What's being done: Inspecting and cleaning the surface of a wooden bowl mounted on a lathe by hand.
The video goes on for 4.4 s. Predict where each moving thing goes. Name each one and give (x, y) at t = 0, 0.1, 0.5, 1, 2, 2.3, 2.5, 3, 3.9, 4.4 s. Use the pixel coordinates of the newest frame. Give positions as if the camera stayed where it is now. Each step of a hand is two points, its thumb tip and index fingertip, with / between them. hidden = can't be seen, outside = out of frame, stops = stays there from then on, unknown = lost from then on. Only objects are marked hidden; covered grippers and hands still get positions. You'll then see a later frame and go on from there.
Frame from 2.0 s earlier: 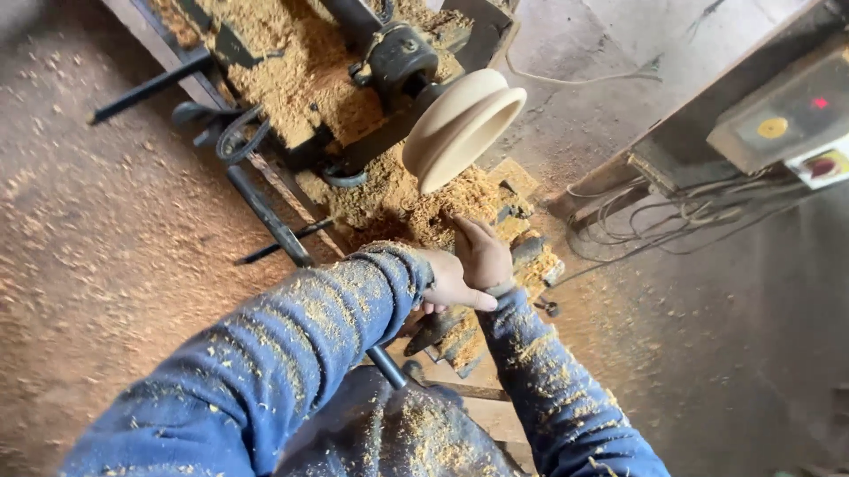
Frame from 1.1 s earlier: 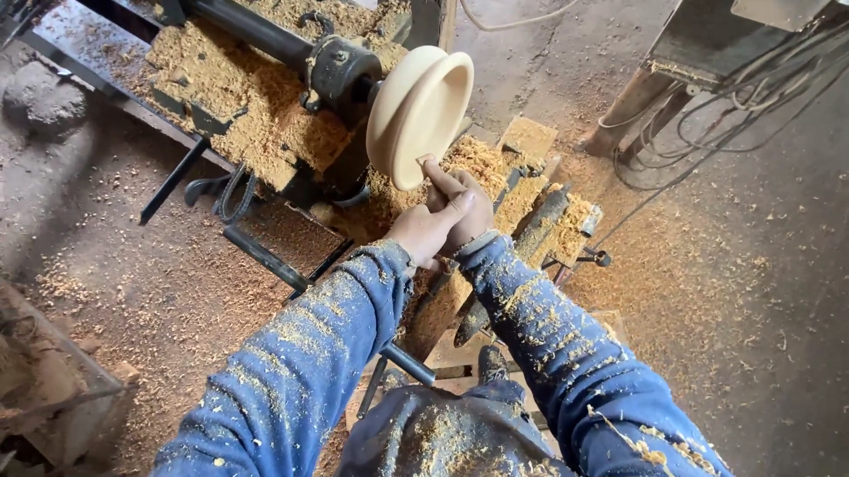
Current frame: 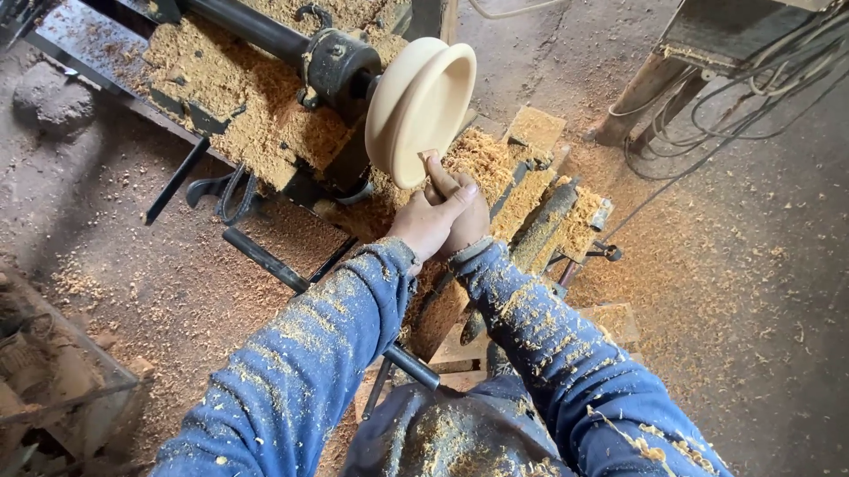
small folded piece of sandpaper: (426, 156) (425, 160) (426, 169) (430, 157) (419, 161) (416, 163) (418, 167) (419, 170) (499, 219) (559, 255)
left hand: (482, 187)/(437, 205) (474, 189)/(432, 202) (472, 207)/(424, 201) (459, 170)/(439, 200) (458, 176)/(451, 204) (464, 177)/(456, 205) (467, 185)/(452, 211) (459, 209)/(427, 217) (478, 218)/(482, 215) (558, 284)/(557, 253)
right hand: (429, 178)/(434, 171) (426, 181)/(433, 172) (417, 194)/(428, 180) (435, 191)/(441, 186) (449, 175)/(432, 152) (435, 194)/(415, 168) (437, 203)/(421, 172) (412, 222)/(411, 190) (499, 224)/(492, 239) (569, 253)/(564, 242)

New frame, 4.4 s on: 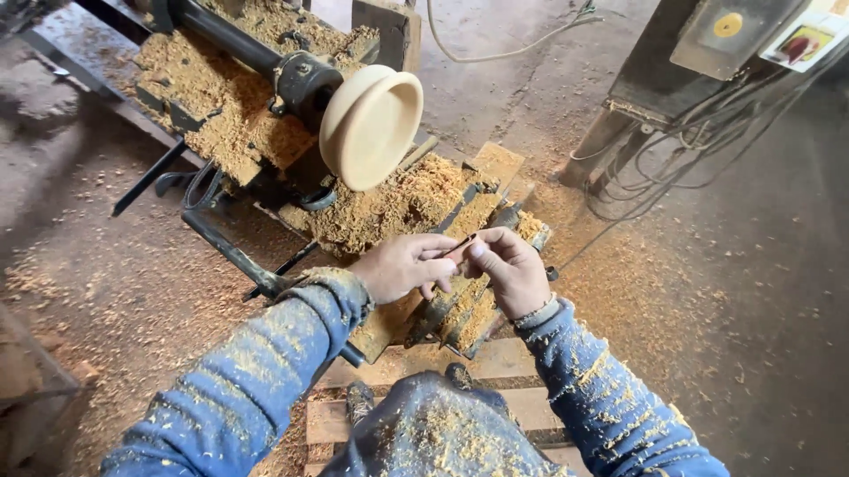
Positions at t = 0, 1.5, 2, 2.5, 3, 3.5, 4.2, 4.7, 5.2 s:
small folded piece of sandpaper: (460, 246) hidden hidden hidden (523, 198) (444, 189) (358, 165) (368, 165) (369, 168)
left hand: (452, 266)/(460, 246) (421, 151)/(410, 155) (437, 150)/(419, 161) (426, 159)/(419, 174) (534, 204)/(521, 203) (443, 188)/(445, 189) (397, 204)/(393, 192) (395, 199)/(389, 185) (407, 204)/(400, 190)
right hand: (470, 246)/(469, 238) (509, 299)/(502, 296) (537, 295)/(525, 290) (533, 298)/(522, 295) (554, 241)/(538, 221) (462, 200)/(449, 175) (376, 181)/(363, 163) (378, 176)/(368, 162) (388, 179)/(374, 162)

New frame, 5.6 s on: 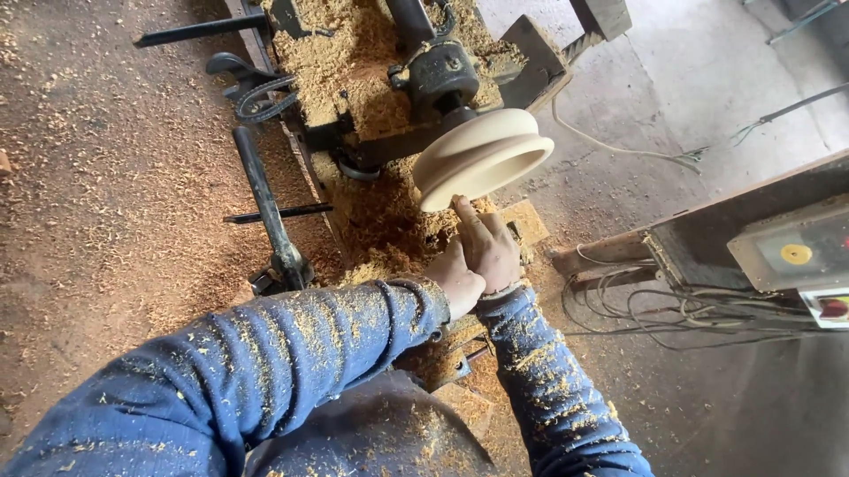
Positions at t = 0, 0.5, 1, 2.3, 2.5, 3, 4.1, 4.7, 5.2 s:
left hand: (475, 280)/(466, 251) (471, 277)/(464, 250) (466, 282)/(459, 263) (501, 233)/(471, 232) (505, 229)/(470, 227) (514, 224)/(483, 226) (515, 232)/(474, 231) (508, 221)/(484, 227) (506, 222)/(482, 230)
right hand: (460, 227)/(461, 200) (457, 223)/(459, 197) (452, 241)/(460, 217) (451, 213)/(453, 187) (459, 223)/(457, 193) (460, 226)/(459, 199) (456, 224)/(454, 197) (444, 217)/(444, 188) (446, 220)/(446, 190)

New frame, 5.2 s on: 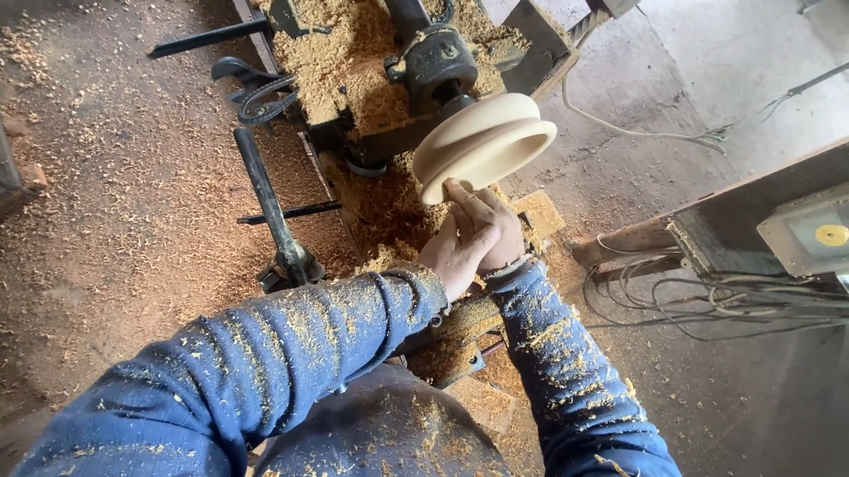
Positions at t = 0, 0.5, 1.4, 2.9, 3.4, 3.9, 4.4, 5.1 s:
small folded piece of sandpaper: (446, 187) (454, 196) hidden (456, 171) (458, 166) (466, 162) (472, 161) (475, 158)
left hand: (506, 208)/(484, 219) (507, 241)/(472, 239) (501, 250)/(464, 237) (499, 241)/(451, 228) (494, 241)/(456, 224) (506, 241)/(461, 219) (519, 231)/(469, 208) (516, 230)/(471, 200)
right hand: (449, 210)/(448, 181) (453, 228)/(452, 209) (460, 233)/(463, 209) (453, 181)/(450, 180) (453, 178)/(447, 177) (459, 173)/(456, 168) (464, 168)/(463, 164) (470, 167)/(465, 163)

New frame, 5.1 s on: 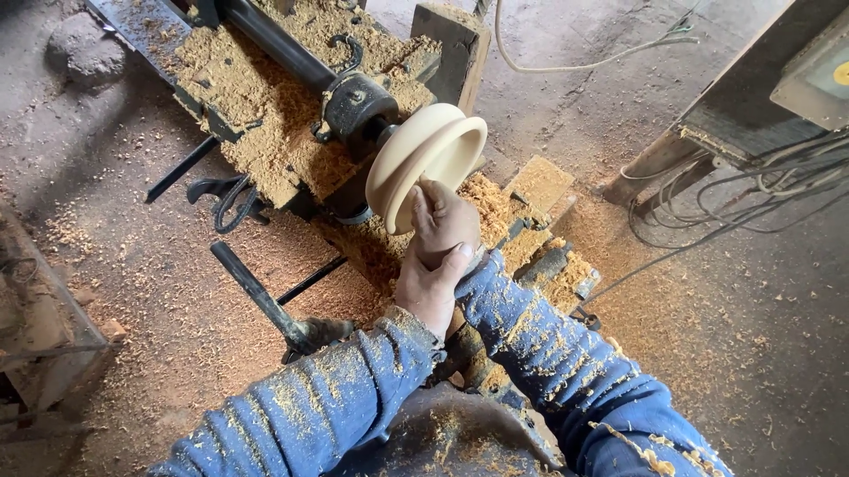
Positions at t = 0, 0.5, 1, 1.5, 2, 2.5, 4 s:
small folded piece of sandpaper: (419, 179) (421, 175) (422, 183) (425, 181) (427, 181) (426, 182) (418, 198)
left hand: (472, 234)/(430, 218) (476, 234)/(438, 218) (479, 238)/(441, 228) (479, 240)/(438, 229) (480, 245)/(439, 237) (480, 247)/(439, 236) (474, 230)/(451, 224)
right hand: (417, 189)/(413, 186) (418, 189)/(416, 191) (418, 197)/(419, 195) (422, 195)/(420, 193) (425, 194)/(422, 194) (422, 198)/(422, 192) (430, 224)/(416, 201)

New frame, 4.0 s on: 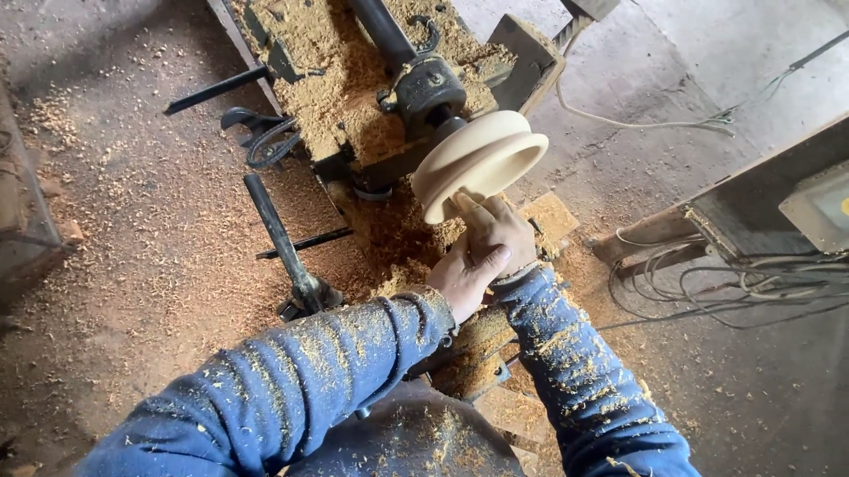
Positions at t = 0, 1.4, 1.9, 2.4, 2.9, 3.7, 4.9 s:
small folded piece of sandpaper: (459, 195) (462, 222) (455, 214) (449, 206) (448, 207) (448, 207) (459, 202)
left hand: (524, 239)/(489, 229) (515, 258)/(474, 243) (511, 252)/(479, 239) (497, 233)/(468, 233) (504, 235)/(483, 247) (503, 229)/(485, 257) (505, 223)/(482, 247)
right hand: (462, 223)/(456, 197) (478, 240)/(473, 224) (465, 252)/(458, 226) (460, 232)/(451, 206) (458, 232)/(455, 205) (464, 231)/(452, 213) (472, 230)/(459, 213)

